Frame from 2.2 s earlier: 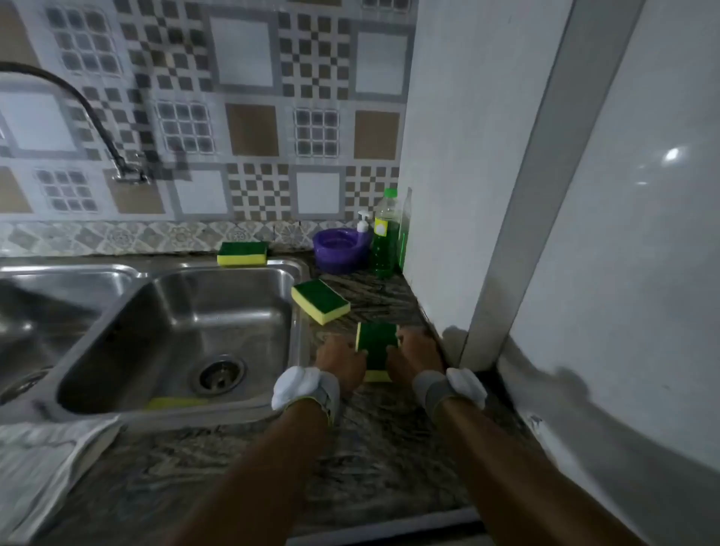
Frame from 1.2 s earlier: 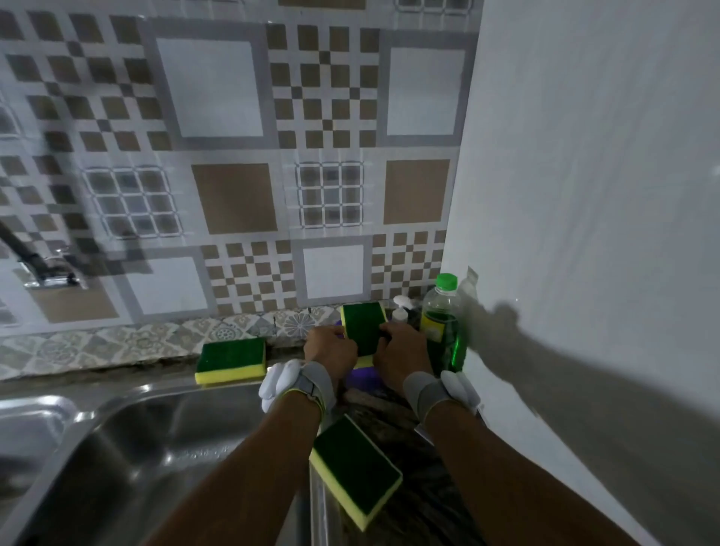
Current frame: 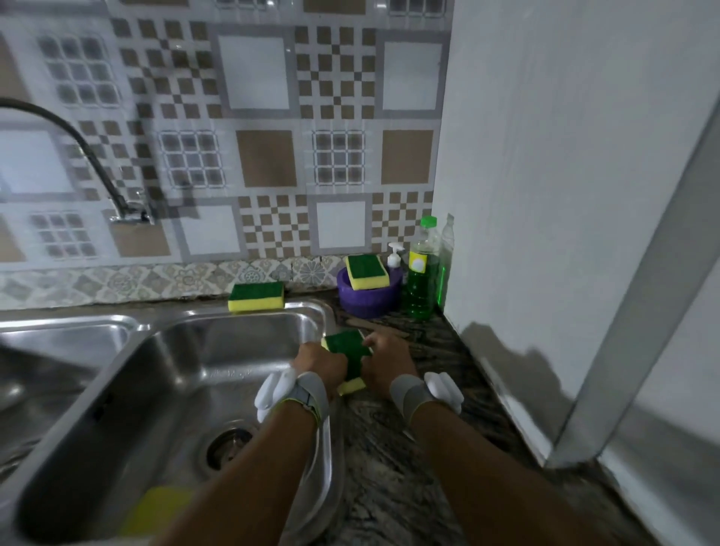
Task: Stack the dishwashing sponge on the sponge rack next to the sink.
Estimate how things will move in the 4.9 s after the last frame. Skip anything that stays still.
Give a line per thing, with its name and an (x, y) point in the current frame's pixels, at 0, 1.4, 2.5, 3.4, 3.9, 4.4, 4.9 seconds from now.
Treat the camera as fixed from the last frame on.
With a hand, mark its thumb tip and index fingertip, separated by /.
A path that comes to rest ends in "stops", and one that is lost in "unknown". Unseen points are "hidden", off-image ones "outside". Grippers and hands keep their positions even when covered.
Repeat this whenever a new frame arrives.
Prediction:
yellow and green sponge: (348, 358) (368, 266) stops
yellow and green sponge: (257, 296) hidden (308, 224) (359, 240) (361, 253) stops
left hand: (341, 359)/(330, 363) (287, 248)/(286, 247) (296, 218)/(290, 226) (347, 226)/(337, 224) (262, 297)/(264, 297) unknown
right hand: (366, 354)/(365, 345) (315, 240)/(316, 238) (316, 219)/(322, 211) (368, 214)/(373, 219) (292, 286)/(299, 287) (181, 476)/(200, 471) (162, 496)/(189, 474)

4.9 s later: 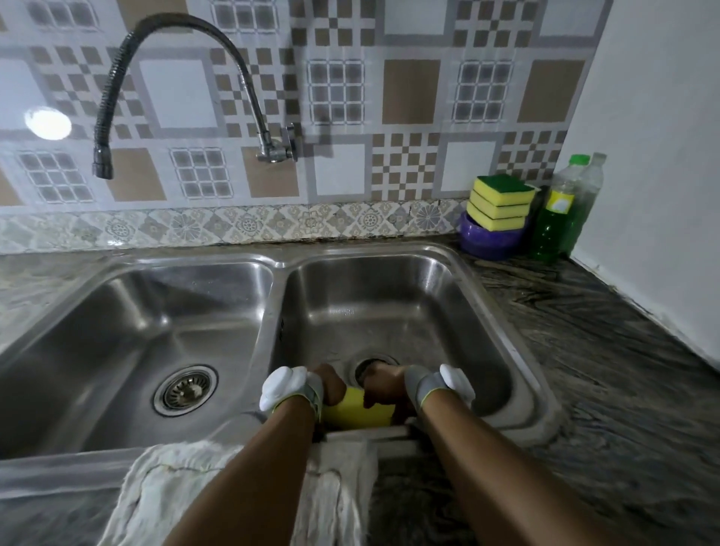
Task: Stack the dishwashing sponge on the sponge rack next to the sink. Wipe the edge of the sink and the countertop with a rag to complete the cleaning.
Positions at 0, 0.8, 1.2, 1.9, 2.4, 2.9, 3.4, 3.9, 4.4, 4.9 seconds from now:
yellow and green sponge: (357, 410) (472, 162) (499, 172) (502, 176) stops
white rag: (242, 495) (242, 495) (242, 495) (242, 495) (242, 495) (242, 495) (240, 449) (346, 463) (549, 413) (508, 316)
left hand: (335, 382)/(330, 386) (468, 170)/(472, 167) (502, 173)/(498, 171) (470, 127)/(454, 130) (283, 159)/(284, 157) (177, 408)/(195, 388) (226, 458)/(220, 405) (335, 479)/(328, 419) (558, 427)/(513, 382) (498, 316)/(477, 304)
right hand: (360, 404)/(368, 390) (496, 143)/(508, 135) (535, 155)/(528, 155) (500, 116)/(495, 117) (338, 143)/(342, 146) (248, 406)/(260, 400) (251, 447)/(264, 403) (388, 472)/(378, 417) (574, 436)/(567, 379) (508, 340)/(508, 303)

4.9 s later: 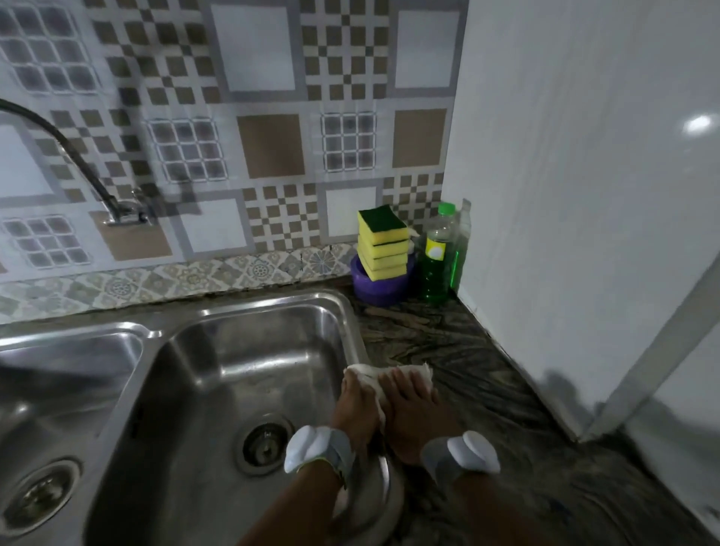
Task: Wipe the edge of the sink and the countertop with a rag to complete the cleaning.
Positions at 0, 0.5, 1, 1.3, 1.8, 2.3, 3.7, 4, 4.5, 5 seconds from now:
white rag: (380, 387) (358, 329) (330, 319) (284, 325) (180, 334) (178, 371) outside outside outside (56, 350)
left hand: (367, 392)/(354, 373) (326, 312)/(331, 315) (309, 302)/(325, 287) (262, 302)/(273, 295) (139, 321)/(158, 307) (133, 371)/(146, 359) outside outside outside outside
right hand: (377, 418)/(383, 371) (339, 320)/(342, 309) (313, 316)/(321, 302) (254, 320)/(262, 307) (154, 324)/(149, 317) (125, 366)/(131, 365) outside outside outside outside

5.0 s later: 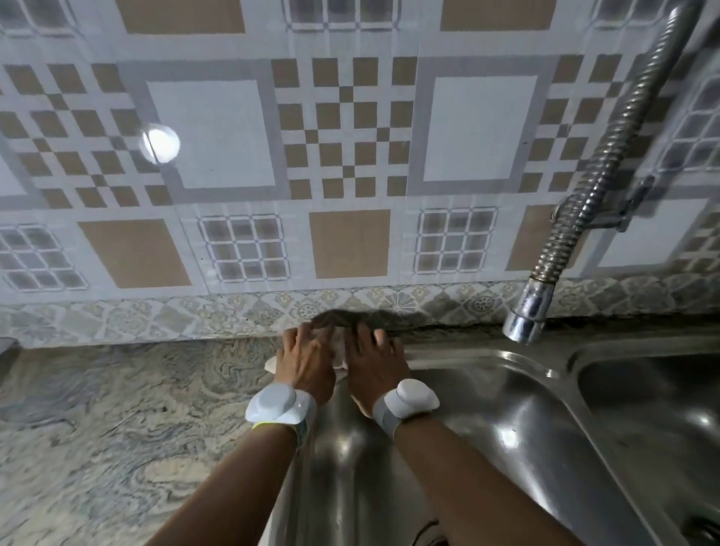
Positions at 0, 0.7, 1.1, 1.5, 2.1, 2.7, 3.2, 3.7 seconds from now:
white rag: (335, 351) (466, 337) (521, 356) (593, 412) outside hidden outside outside
left hand: (330, 365)/(333, 324) (498, 346)/(479, 323) (543, 362)/(538, 351) (594, 418)/(577, 399) outside/(696, 518) unknown
right hand: (358, 363)/(353, 331) (521, 334)/(515, 325) (579, 341)/(559, 328) (620, 442)/(610, 418) outside unknown

